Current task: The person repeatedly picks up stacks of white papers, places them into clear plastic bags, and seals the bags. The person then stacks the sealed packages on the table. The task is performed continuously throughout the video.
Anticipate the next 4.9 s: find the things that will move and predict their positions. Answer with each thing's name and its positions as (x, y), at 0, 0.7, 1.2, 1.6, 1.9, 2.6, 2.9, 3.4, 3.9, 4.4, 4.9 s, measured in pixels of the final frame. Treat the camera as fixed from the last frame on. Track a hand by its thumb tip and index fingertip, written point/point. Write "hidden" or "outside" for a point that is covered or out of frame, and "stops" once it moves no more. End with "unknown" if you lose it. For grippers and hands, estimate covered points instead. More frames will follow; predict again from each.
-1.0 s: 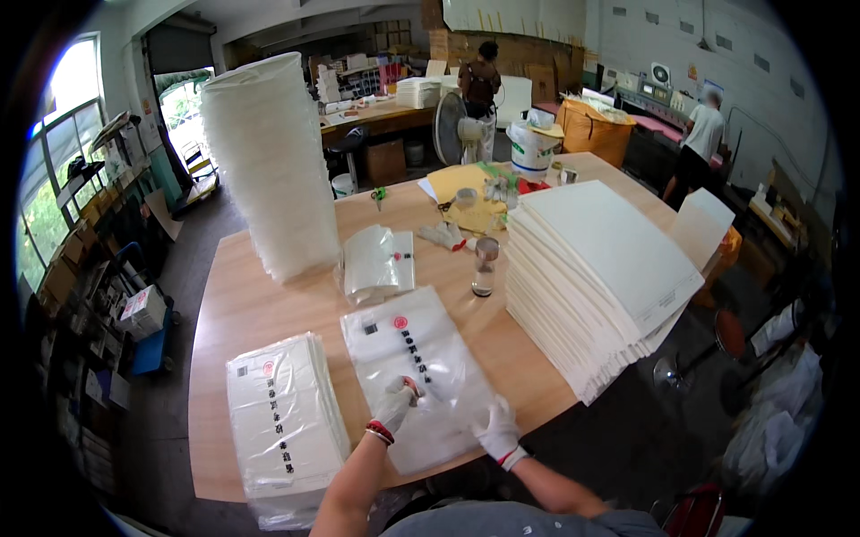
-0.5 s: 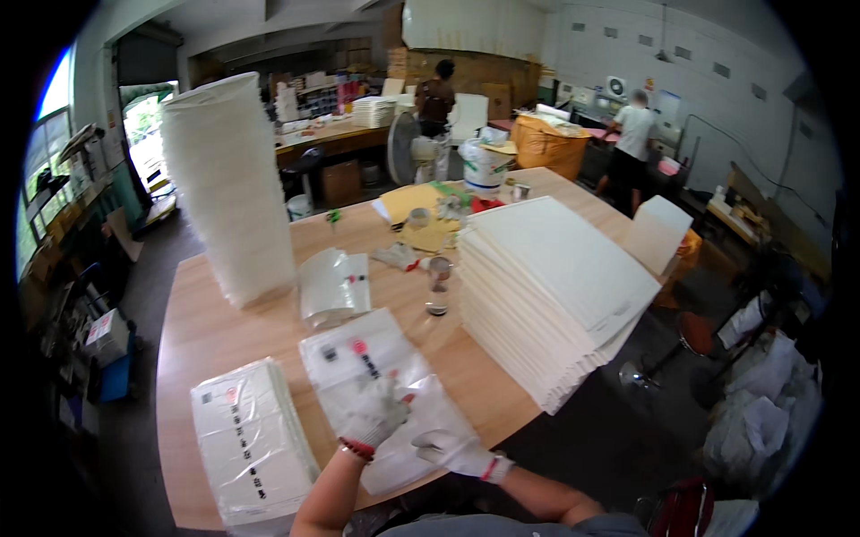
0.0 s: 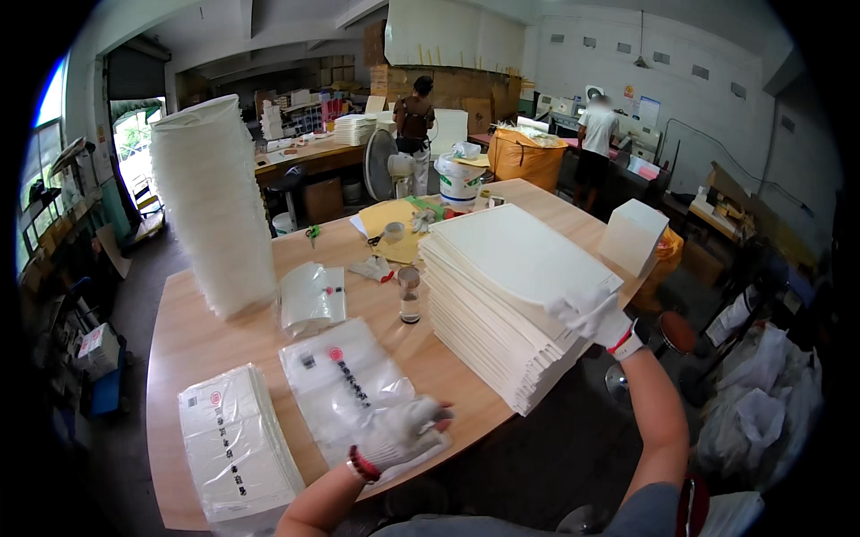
clear printed plastic bag: (360, 400) (348, 410) (348, 402) (354, 393) (344, 377) (383, 449) (378, 450) (234, 457) stops
white paper booklet: (524, 255) (526, 384) (420, 448) (391, 441) (397, 444) (383, 444) (377, 443) (231, 447) stops
clear printed plastic bag: hidden hidden hidden hidden hidden (325, 366) (325, 366) (325, 366) (325, 366) (347, 396) (351, 402)
left hand: (444, 428)/(444, 410) (480, 485)/(481, 444) (377, 402)/(377, 388) (403, 443)/(403, 423) (345, 434)/(334, 423) (380, 533)/(378, 526) (374, 523)/(375, 521) (214, 533)/(211, 529) (398, 471)/(391, 463) (380, 437)/(380, 438) (366, 395)/(364, 387)
right hand: (554, 318)/(553, 303) (491, 450)/(496, 434) (454, 487)/(464, 471) (420, 416)/(434, 399) (424, 402)/(430, 384) (472, 494)/(465, 480) (460, 470)/(453, 470) (310, 522)/(304, 524) (432, 480)/(429, 480) (393, 444)/(394, 444) (373, 432)/(373, 412)

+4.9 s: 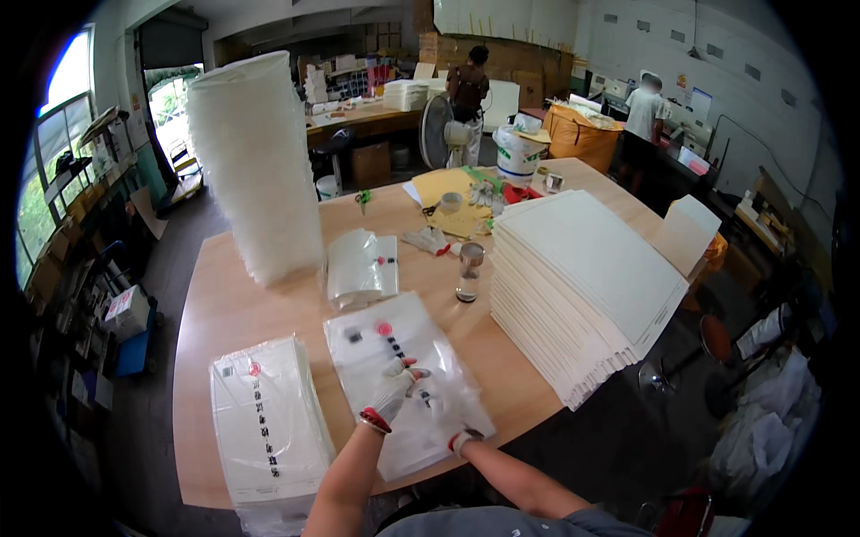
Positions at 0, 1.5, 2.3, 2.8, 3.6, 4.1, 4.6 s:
clear printed plastic bag: (406, 383) (405, 402) (422, 374) (404, 363) (441, 429) (311, 420) (273, 430)
white paper booklet: (595, 259) (574, 368) (453, 424) (443, 442) (438, 416) (307, 401) (272, 419)
left hand: (422, 376)/(421, 367) (529, 468)/(526, 432) (467, 423)/(467, 402) (381, 413)/(385, 418) (411, 519)/(408, 517) (268, 522)/(291, 522) (365, 530)/(357, 527)
right hand: (423, 414)/(425, 393) (554, 451)/(561, 423) (480, 425)/(497, 407) (483, 405)/(491, 378) (533, 498)/(530, 485) (398, 473)/(386, 464) (408, 494)/(404, 493)

